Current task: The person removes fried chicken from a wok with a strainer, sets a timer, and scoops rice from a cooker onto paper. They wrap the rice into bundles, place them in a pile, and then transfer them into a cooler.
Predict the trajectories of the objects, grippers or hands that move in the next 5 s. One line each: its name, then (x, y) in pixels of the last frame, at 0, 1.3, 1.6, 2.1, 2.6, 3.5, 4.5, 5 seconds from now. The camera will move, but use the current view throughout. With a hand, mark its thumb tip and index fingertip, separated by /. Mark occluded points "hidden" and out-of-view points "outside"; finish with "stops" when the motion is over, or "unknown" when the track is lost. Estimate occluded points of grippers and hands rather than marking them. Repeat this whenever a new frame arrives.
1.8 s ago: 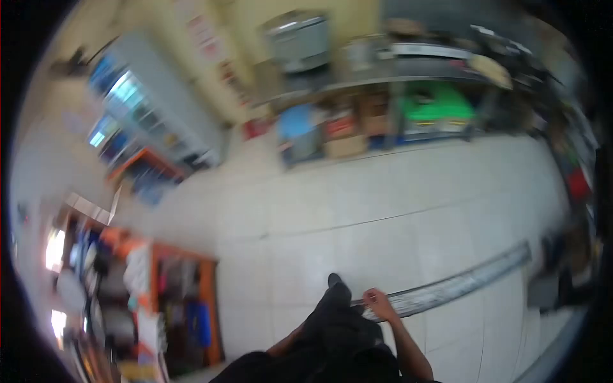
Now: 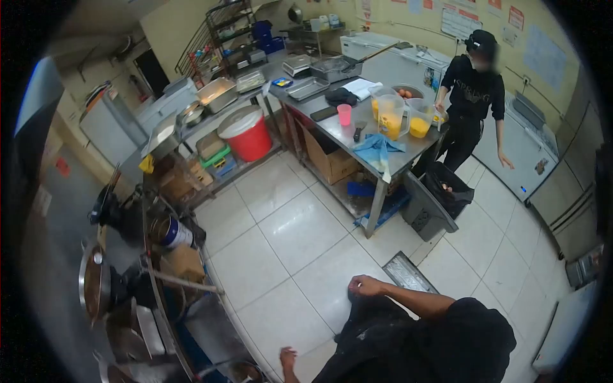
wire strainer with wooden handle: (350, 63) (350, 63) (350, 63) (342, 74) (318, 43) (94, 166) (88, 255) (96, 256)
dial probe thermometer: hidden hidden hidden hidden hidden (92, 203) (80, 234) (72, 231)
left hand: (288, 346)/(292, 345) (244, 147)/(244, 149) (253, 128)/(252, 130) (258, 128)/(257, 131) (255, 133)/(255, 135) (183, 245)/(184, 249) (94, 246)/(87, 248) (92, 249)/(82, 254)
right hand: (349, 289)/(349, 289) (325, 84)/(334, 85) (353, 54)/(361, 57) (367, 51)/(372, 55) (342, 9)/(342, 12) (83, 126)/(80, 123) (68, 232)/(71, 234) (65, 225)/(70, 227)

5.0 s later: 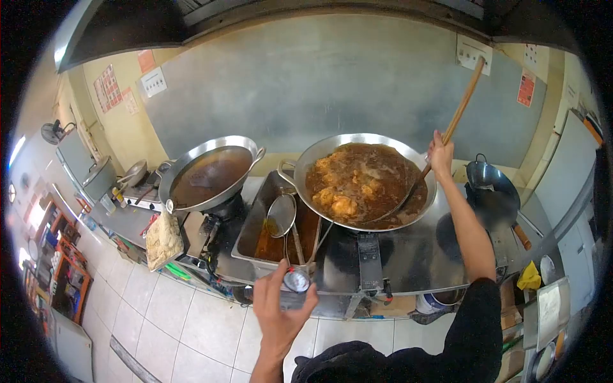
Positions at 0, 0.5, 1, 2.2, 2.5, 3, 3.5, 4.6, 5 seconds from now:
wire strainer with wooden handle: (395, 196) (377, 184) (369, 180) (372, 181) (354, 187) (256, 221) (228, 226) (270, 218) (276, 214)
dial probe thermometer: (297, 280) (288, 316) (325, 301) (333, 278) stops
left hand: (309, 288)/(285, 262) (299, 319)/(278, 308) (335, 300)/(321, 295) (295, 354)/(290, 352) (270, 378)/(268, 378) outside (222, 381)/(223, 381) (218, 371)/(218, 370) outside
right hand: (436, 130)/(434, 142) (432, 141)/(434, 144) (434, 146)/(431, 153) (462, 160)/(460, 169) (454, 166)/(453, 178) (234, 256)/(239, 264) (181, 206)/(189, 212) (230, 272)/(239, 269) outside

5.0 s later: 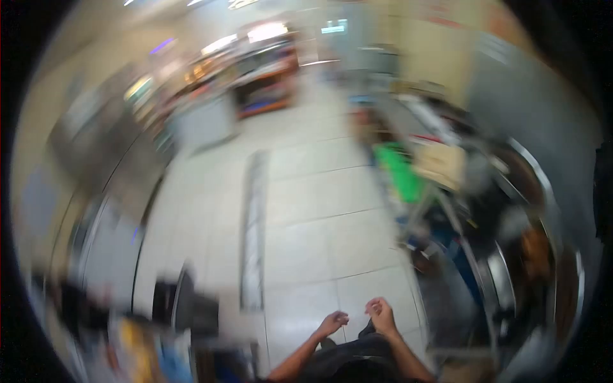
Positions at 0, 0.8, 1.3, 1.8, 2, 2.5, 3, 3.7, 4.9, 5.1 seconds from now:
left hand: (347, 318)/(346, 316) outside outside outside outside outside outside (297, 369)/(292, 368) (357, 149)/(356, 147) (392, 132)/(393, 126)
right hand: (370, 307)/(372, 305) (377, 365)/(378, 364) outside outside outside outside outside (379, 344)/(382, 344) (405, 141)/(419, 140) (408, 137)/(421, 138)

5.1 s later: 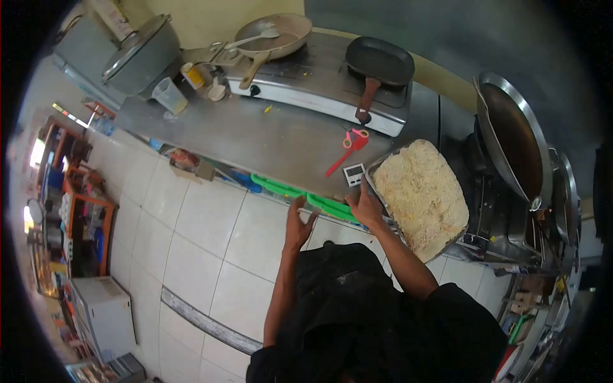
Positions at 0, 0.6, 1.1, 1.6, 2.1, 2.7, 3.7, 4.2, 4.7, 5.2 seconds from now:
white digital timer: (354, 174) (342, 173) (344, 176) stops
left hand: (316, 216)/(302, 199) (338, 185)/(340, 161) (338, 187)/(342, 163) (338, 188)/(342, 164) (310, 237)/(314, 227) (317, 261)/(314, 255) (466, 283)/(466, 283) (467, 302)/(465, 300) (468, 314)/(466, 313) (452, 333)/(445, 331)
right hand: (348, 198)/(368, 175) (336, 195)/(355, 177) (337, 199)/(352, 179) (339, 198)/(355, 180) (337, 280)/(349, 276) (381, 339)/(380, 340) (503, 306)/(499, 305) (539, 268)/(540, 269) (542, 268)/(539, 268) (467, 314)/(468, 311)

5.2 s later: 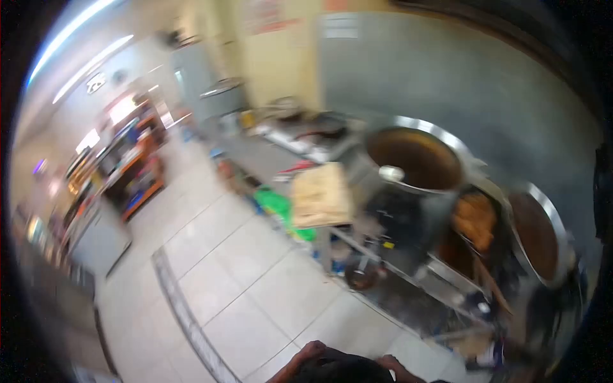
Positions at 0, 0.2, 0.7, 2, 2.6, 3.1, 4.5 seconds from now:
left hand: (329, 349)/(326, 348) (283, 328)/(283, 337) (209, 327)/(210, 328) (134, 226)/(135, 228) (127, 216)/(128, 220) (114, 194)/(115, 195) (104, 175)/(104, 176)
right hand: (376, 363)/(380, 363) (331, 315)/(338, 324) (299, 298)/(300, 297) (179, 213)/(180, 213) (139, 185)/(141, 186) (131, 182)/(133, 183) (104, 171)/(104, 171)

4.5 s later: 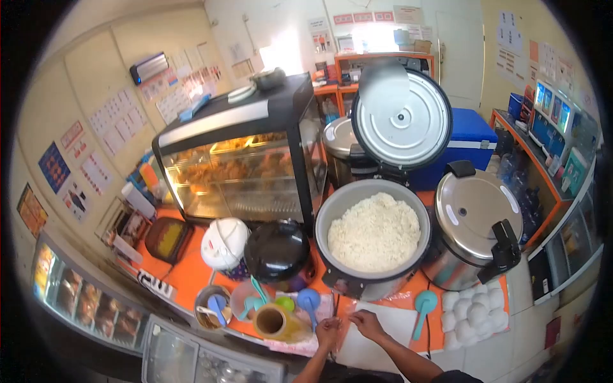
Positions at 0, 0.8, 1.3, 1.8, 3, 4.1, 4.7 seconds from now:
teal rice scoop: (424, 307) (424, 304) (446, 268) (362, 220) (383, 233) (383, 257) (416, 323)
left hand: (337, 318)/(337, 320) (343, 314)/(334, 304) (354, 292)/(313, 274) (372, 289)/(316, 268) (322, 288)/(313, 282) (309, 276)/(312, 267) (364, 351)/(360, 330)
right hand: (351, 318)/(352, 315) (422, 325)/(434, 317) (456, 286)/(455, 281) (374, 220)/(374, 218) (387, 229)/(392, 228) (387, 245)/(394, 254) (421, 330)/(413, 334)

